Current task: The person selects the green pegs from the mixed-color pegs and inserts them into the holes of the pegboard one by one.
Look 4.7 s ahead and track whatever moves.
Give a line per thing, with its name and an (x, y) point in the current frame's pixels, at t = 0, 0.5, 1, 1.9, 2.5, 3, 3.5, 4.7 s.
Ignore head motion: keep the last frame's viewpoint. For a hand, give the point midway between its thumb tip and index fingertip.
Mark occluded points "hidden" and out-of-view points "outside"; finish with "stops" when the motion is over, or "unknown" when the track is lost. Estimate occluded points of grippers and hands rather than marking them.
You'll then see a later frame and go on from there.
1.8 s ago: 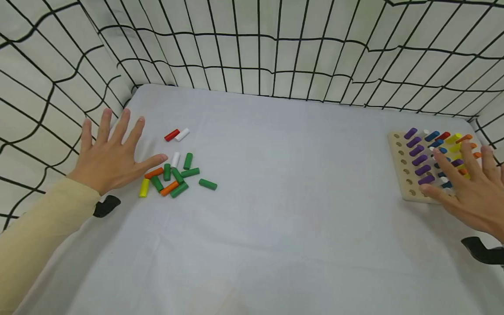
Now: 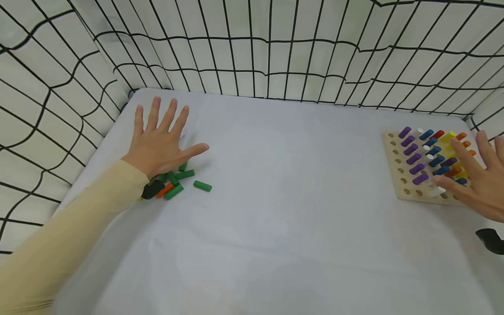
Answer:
wooden pegboard with colored pegs: (432, 165) (432, 165) (432, 165) (432, 165) (432, 165) (432, 165) (432, 165) (390, 166)
left hand: (186, 126) (213, 124) (249, 130) (300, 139) (340, 146) (361, 159) (366, 169) (350, 172)
right hand: (433, 156) (449, 163) (463, 166) (459, 179) (449, 192) (441, 197) (430, 196) (403, 186)

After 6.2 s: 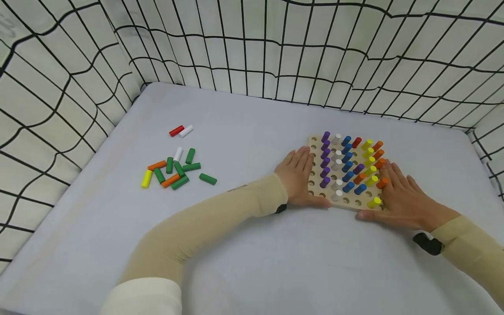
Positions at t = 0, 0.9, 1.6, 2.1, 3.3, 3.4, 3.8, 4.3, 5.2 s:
wooden pegboard with colored pegs: hidden (317, 178) (302, 186) (288, 185) stops
green peg: (208, 179) (208, 179) (208, 179) (208, 179) (208, 179) (208, 179) (209, 179) (213, 182) (225, 167)

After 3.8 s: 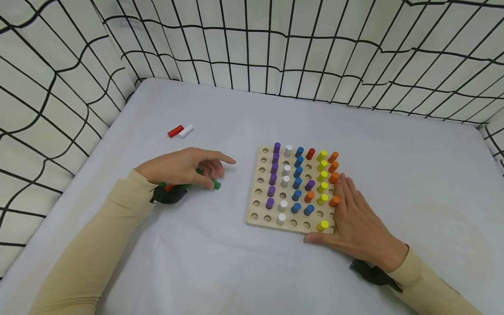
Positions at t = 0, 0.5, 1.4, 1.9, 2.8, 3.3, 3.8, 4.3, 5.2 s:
green peg: (213, 183) (216, 186) (229, 170) (233, 164) (247, 141) (261, 137) (264, 142) (265, 144) (267, 147)
left hand: (216, 175) (217, 182) (223, 171) (225, 166) (239, 142) (252, 135) (256, 140) (257, 143) (258, 145)

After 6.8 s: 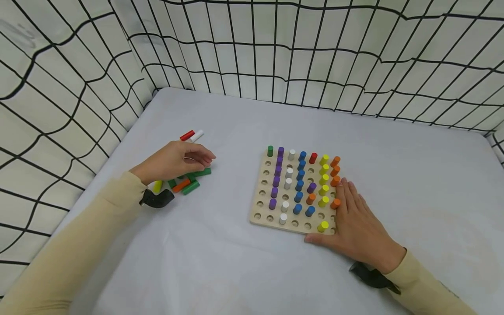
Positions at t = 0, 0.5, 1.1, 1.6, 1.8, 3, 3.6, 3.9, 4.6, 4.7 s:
green peg: (202, 172) (208, 176) (213, 175) (216, 174) (221, 172) (253, 152) (263, 149) (265, 151) (269, 157) (268, 157)
left hand: (200, 166) (203, 172) (208, 176) (211, 176) (214, 173) (245, 152) (254, 149) (257, 151) (259, 157) (259, 157)

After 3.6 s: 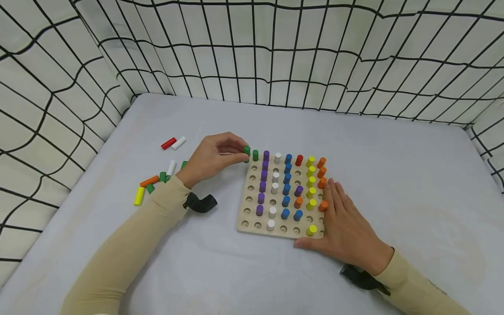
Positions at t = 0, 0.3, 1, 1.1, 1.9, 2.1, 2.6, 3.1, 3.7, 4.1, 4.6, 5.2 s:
green peg: (247, 154) (249, 155) (253, 161) stops
left hand: (238, 154) (241, 156) (244, 162) (244, 162) (245, 163) (245, 164) (245, 164) (244, 163) (231, 156) (212, 150) (192, 151) (180, 155)

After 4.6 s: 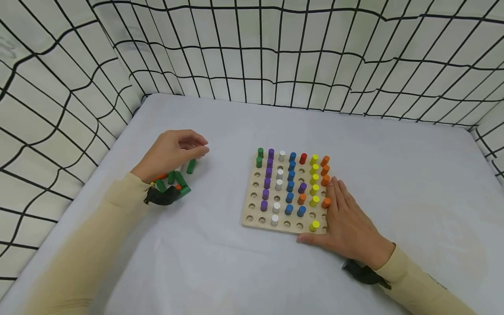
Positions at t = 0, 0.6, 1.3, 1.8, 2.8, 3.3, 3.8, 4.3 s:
green peg: (191, 165) (191, 165) (197, 168) (200, 167) (202, 167) (206, 163) (213, 162) (221, 157)
left hand: (200, 148) (189, 152) (193, 163) (195, 165) (197, 167) (200, 163) (207, 161) (214, 156)

